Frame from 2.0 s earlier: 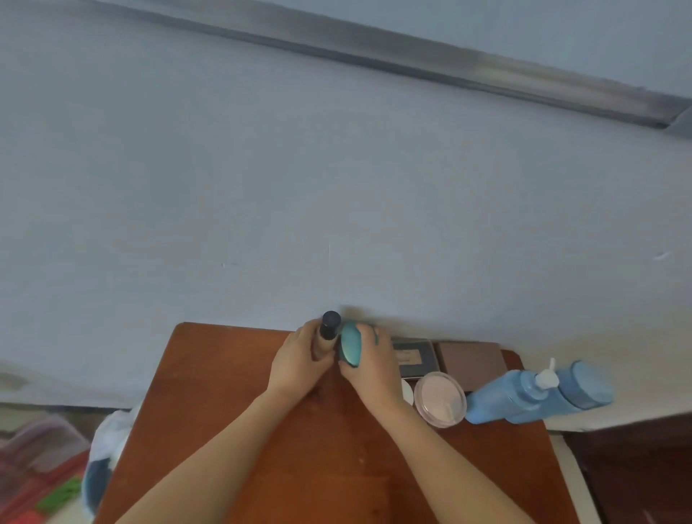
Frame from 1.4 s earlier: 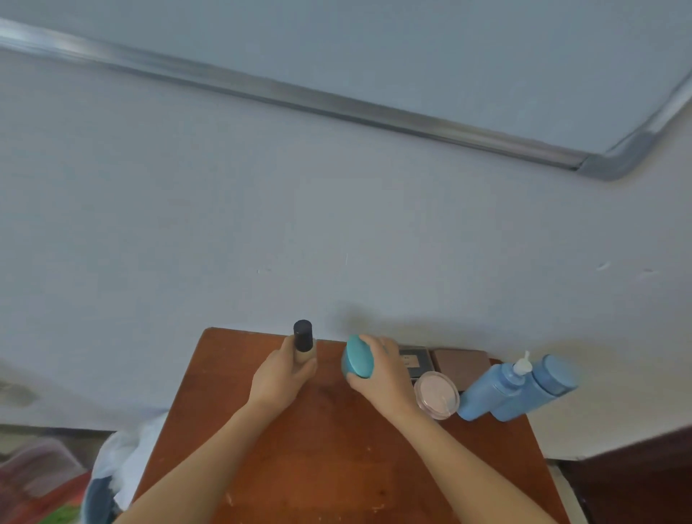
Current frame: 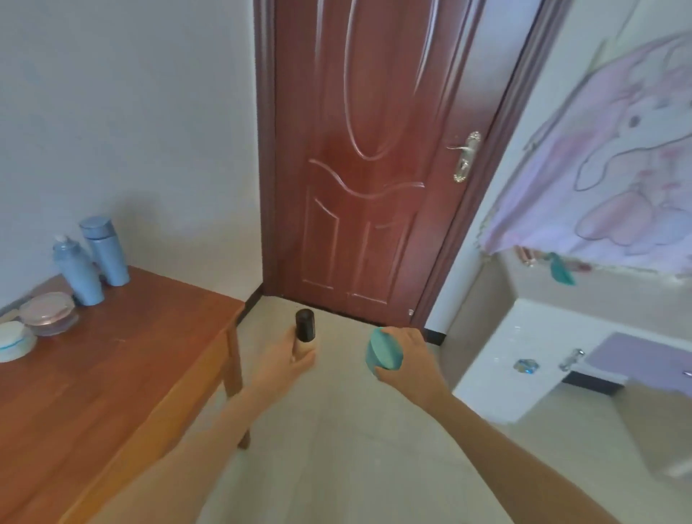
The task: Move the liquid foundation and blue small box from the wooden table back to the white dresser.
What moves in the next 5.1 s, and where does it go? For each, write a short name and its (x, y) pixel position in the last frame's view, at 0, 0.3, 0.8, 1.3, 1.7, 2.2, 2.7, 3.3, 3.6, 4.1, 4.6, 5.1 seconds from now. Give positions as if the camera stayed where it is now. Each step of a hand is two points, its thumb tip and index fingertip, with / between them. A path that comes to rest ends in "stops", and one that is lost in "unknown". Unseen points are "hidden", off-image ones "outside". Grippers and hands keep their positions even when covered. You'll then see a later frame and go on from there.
liquid foundation bottle with black cap: (305, 335) (501, 403) (677, 430) outside outside outside (650, 266) (616, 264) (609, 260) stops
small teal-blue box: (384, 351) (584, 463) outside outside outside outside (681, 293) (640, 283) (622, 272) (611, 272) (616, 267) (619, 269)
left hand: (315, 348)/(307, 329) (522, 427)/(494, 404) outside/(657, 432) outside outside outside (656, 271)/(654, 272) (631, 260)/(607, 269) (617, 262)/(605, 264) (609, 264)/(603, 265) (613, 267)/(602, 260) (621, 267)/(606, 260)
right hand: (373, 367)/(379, 328) (573, 480)/(582, 433) outside outside outside outside (681, 296)/(679, 281) (641, 285)/(638, 272) (624, 274)/(620, 263) (613, 275)/(609, 264) (621, 274)/(621, 263) (654, 274)/(653, 267)

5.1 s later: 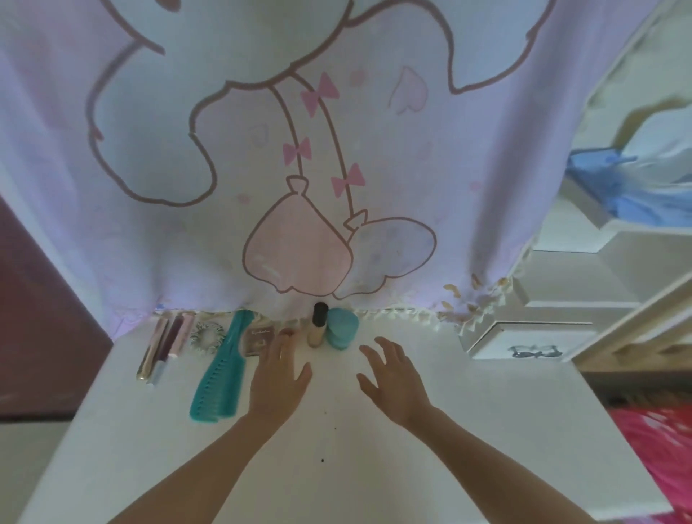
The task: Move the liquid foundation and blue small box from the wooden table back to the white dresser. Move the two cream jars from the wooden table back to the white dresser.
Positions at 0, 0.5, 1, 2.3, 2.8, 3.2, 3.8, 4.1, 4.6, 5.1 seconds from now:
left hand: (307, 364)/(292, 340) (283, 403)/(270, 379) outside unknown
right hand: (359, 371)/(365, 347) (356, 427)/(362, 387) (401, 518)/(388, 479) unknown

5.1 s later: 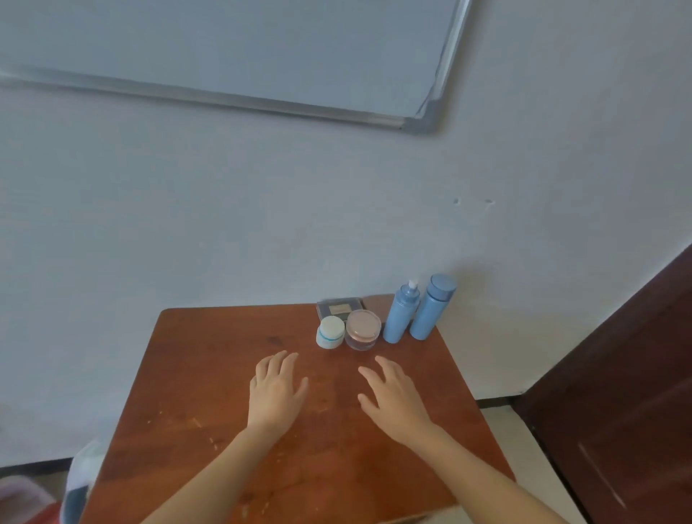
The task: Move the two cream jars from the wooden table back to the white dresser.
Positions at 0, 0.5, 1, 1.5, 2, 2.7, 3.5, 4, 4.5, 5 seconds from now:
small white cream jar with blue band: (331, 332) (331, 332) (326, 334) (293, 337) (321, 384) hidden hidden hidden hidden hidden
clear cream jar with pink lid: (362, 330) (362, 330) (355, 328) (343, 332) (379, 421) hidden hidden hidden hidden hidden
left hand: (304, 370)/(294, 345) (334, 343)/(327, 313) (337, 334)/(323, 314) (306, 338)/(291, 315) (330, 397)/(335, 355) unknown
right hand: (360, 387)/(359, 359) (350, 344)/(348, 320) (350, 339)/(349, 320) (335, 342)/(336, 313) (361, 426)/(383, 388) unknown

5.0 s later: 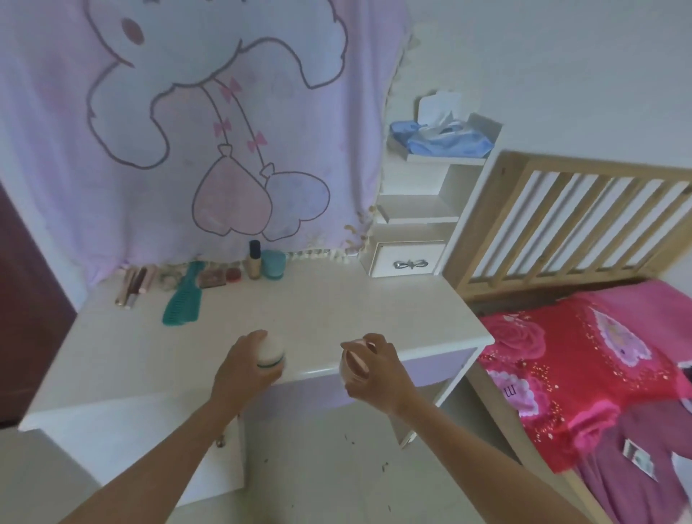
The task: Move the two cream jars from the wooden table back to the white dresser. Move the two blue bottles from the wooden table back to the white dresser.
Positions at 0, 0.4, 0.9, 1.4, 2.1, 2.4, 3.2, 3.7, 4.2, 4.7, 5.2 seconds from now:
small white cream jar with blue band: (269, 352) (260, 313) (285, 290) (311, 262) (304, 257) (303, 253) (301, 257) (301, 257) hidden hidden hidden
clear cream jar with pink lid: (354, 364) (322, 311) (325, 278) (332, 253) (320, 246) (322, 244) (335, 245) hidden hidden hidden hidden
left hand: (284, 361)/(265, 334) (272, 318)/(257, 297) (293, 293)/(281, 276) (312, 268)/(308, 253) (295, 283)/(294, 264) (301, 284)/(297, 266) (253, 300)/(227, 304) outside outside unknown
right hand: (351, 383)/(340, 342) (321, 330)/(316, 300) (323, 297)/(319, 273) (329, 273)/(323, 254) (319, 284)/(309, 256) (320, 286)/(314, 258) (282, 281)/(272, 276) (266, 514)/(231, 508) outside unknown

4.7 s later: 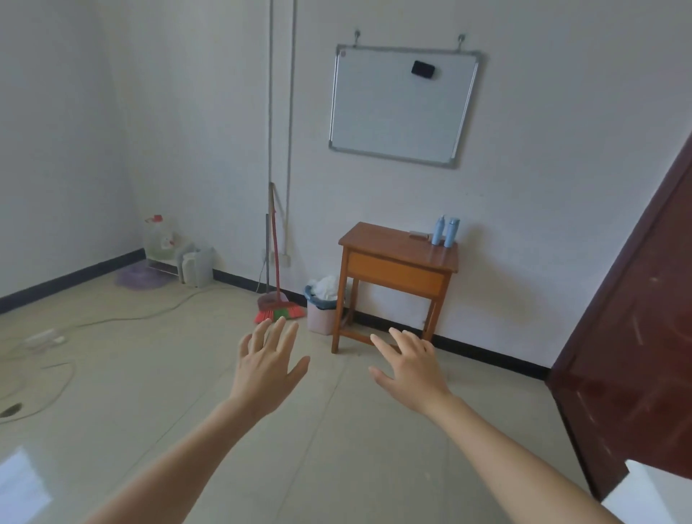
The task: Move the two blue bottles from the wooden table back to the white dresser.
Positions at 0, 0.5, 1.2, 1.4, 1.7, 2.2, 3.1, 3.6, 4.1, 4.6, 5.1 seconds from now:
left hand: (306, 358)/(289, 342) (320, 306)/(309, 300) (341, 249)/(330, 242) (342, 233)/(334, 229) (350, 224)/(345, 226) (390, 222)/(388, 222) (432, 222)/(428, 216) (444, 222)/(440, 221) (442, 228)/(439, 221) (436, 223)/(431, 216) (436, 224)/(437, 219)
right hand: (376, 366)/(371, 328) (368, 305)/(372, 288) (379, 259)/(380, 248) (377, 246)/(379, 237) (372, 235)/(374, 227) (416, 235)/(419, 228) (449, 223)/(455, 217) (447, 228)/(454, 223) (447, 230)/(454, 224) (447, 227)/(453, 219) (448, 223)/(453, 213)

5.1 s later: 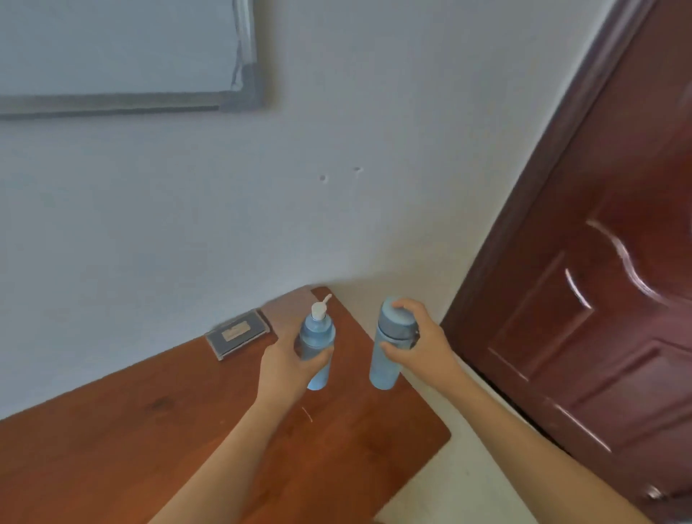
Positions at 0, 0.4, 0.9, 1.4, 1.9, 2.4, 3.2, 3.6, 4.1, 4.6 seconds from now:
blue bottle with white pump: (317, 347) (471, 458) outside hidden hidden hidden hidden hidden hidden hidden
blue bottle with round blue cap: (393, 344) outside hidden hidden hidden hidden hidden hidden hidden hidden
left hand: (332, 346)/(312, 315) (487, 480)/(491, 429) unknown
right hand: (380, 342)/(389, 306) outside unknown

